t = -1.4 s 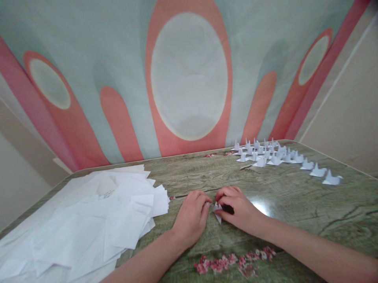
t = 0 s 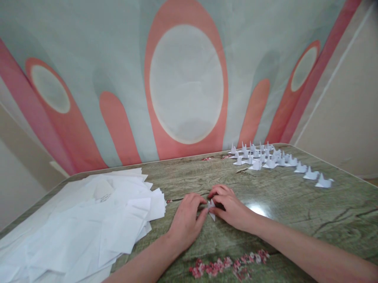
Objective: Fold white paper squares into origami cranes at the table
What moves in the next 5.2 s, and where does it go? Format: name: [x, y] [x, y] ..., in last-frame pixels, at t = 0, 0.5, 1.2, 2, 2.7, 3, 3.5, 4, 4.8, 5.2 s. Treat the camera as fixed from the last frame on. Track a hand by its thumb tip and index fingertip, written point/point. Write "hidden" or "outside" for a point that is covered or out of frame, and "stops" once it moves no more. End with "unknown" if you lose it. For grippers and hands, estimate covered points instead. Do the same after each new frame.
white origami crane: [212, 209] [211, 211] [211, 212] [210, 212] [211, 215] stops

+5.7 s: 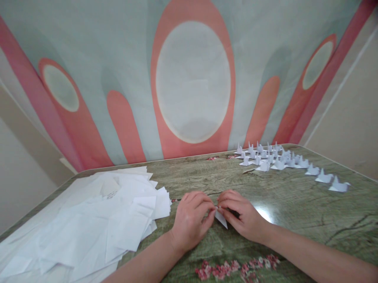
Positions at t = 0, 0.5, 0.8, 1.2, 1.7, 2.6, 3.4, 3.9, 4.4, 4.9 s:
white origami crane: [221, 218] [221, 217] [220, 217] [220, 218] [220, 218] [220, 216] [219, 214] [218, 212] [216, 214] [215, 213]

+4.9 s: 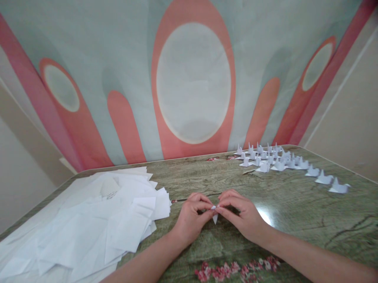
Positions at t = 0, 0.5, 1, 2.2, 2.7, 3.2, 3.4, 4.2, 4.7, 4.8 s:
white origami crane: [215, 214] [214, 213] [214, 210] [211, 206] [212, 206] [213, 207] [214, 205] [218, 210] stops
left hand: [217, 211]/[219, 213] [217, 210]/[219, 212] [215, 208]/[218, 209] [213, 202]/[213, 209] [215, 204]/[214, 208] [214, 204]/[213, 210] [212, 202]/[213, 208] [212, 211]/[217, 209] [217, 217]/[219, 214] [218, 219]/[221, 213]
right hand: [220, 210]/[219, 212] [221, 209]/[220, 213] [220, 206]/[221, 210] [218, 208]/[218, 210] [219, 207]/[219, 212] [220, 207]/[221, 212] [220, 206]/[219, 208] [222, 207]/[222, 209] [222, 206]/[220, 207] [223, 204]/[221, 204]

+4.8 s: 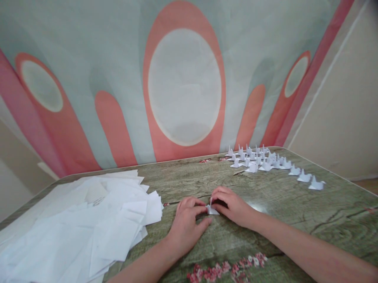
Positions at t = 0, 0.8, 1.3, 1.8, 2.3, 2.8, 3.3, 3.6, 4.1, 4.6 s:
white origami crane: [212, 210] [209, 202] [210, 204] [209, 206] [210, 205] [211, 201] [210, 201] [218, 194] [213, 212] [206, 215]
left hand: [210, 221]/[213, 214] [199, 215]/[205, 206] [205, 206]/[210, 205] [205, 204]/[205, 212] [203, 203]/[204, 209] [206, 206]/[207, 209] [205, 206]/[206, 210] [207, 209]/[205, 199] [210, 216]/[210, 210] [208, 218]/[212, 212]
right hand: [215, 205]/[212, 205] [214, 205]/[216, 207] [210, 208]/[211, 214] [209, 211]/[213, 220] [209, 211]/[212, 220] [210, 207]/[210, 212] [211, 206]/[213, 213] [222, 198]/[223, 202] [219, 215]/[219, 217] [214, 216]/[212, 216]

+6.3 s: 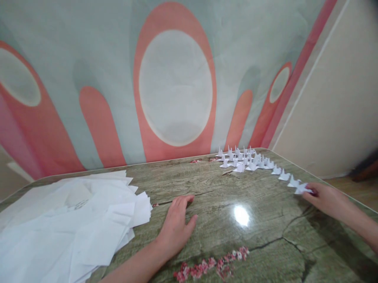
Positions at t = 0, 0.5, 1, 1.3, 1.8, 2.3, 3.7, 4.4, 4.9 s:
white paper square: hidden hidden hidden hidden hidden [113, 231] [103, 238] [129, 231] [211, 227]
left hand: [193, 217]/[195, 201] [193, 216]/[196, 202] [193, 215]/[196, 202] [193, 219]/[196, 204] [192, 221]/[191, 200] [123, 246]/[117, 224] [96, 255]/[105, 221] [130, 242]/[135, 208] [207, 256]/[211, 220]
right hand: [305, 196]/[307, 195] [305, 194]/[310, 196] [308, 193]/[311, 192] [303, 186]/[305, 182] [219, 228]/[213, 219] [219, 232]/[212, 224] [219, 234]/[212, 224] [218, 232]/[210, 223] [223, 246]/[213, 247]

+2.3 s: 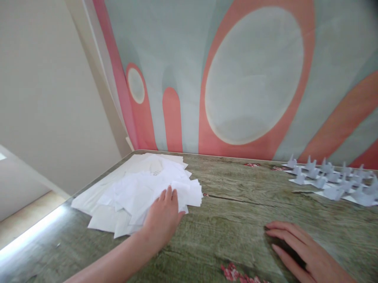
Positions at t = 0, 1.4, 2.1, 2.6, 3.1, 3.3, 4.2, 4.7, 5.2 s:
white paper square: [176, 197] [171, 198] [192, 203] [273, 242] [270, 241] [269, 238] [277, 243] stops
left hand: [182, 211]/[178, 192] [167, 208]/[173, 187] [192, 212]/[198, 187] [265, 268]/[275, 233] [257, 251]/[260, 254] [261, 257]/[264, 249] outside/[291, 268] outside/[286, 266] outside/[287, 265]
right hand: [278, 252]/[269, 237] [277, 253]/[269, 237] [277, 250]/[267, 235] [289, 272]/[273, 263] [285, 262]/[276, 259] [287, 259]/[278, 258] [283, 244]/[286, 254] [286, 241]/[284, 241] [293, 280]/[280, 245]

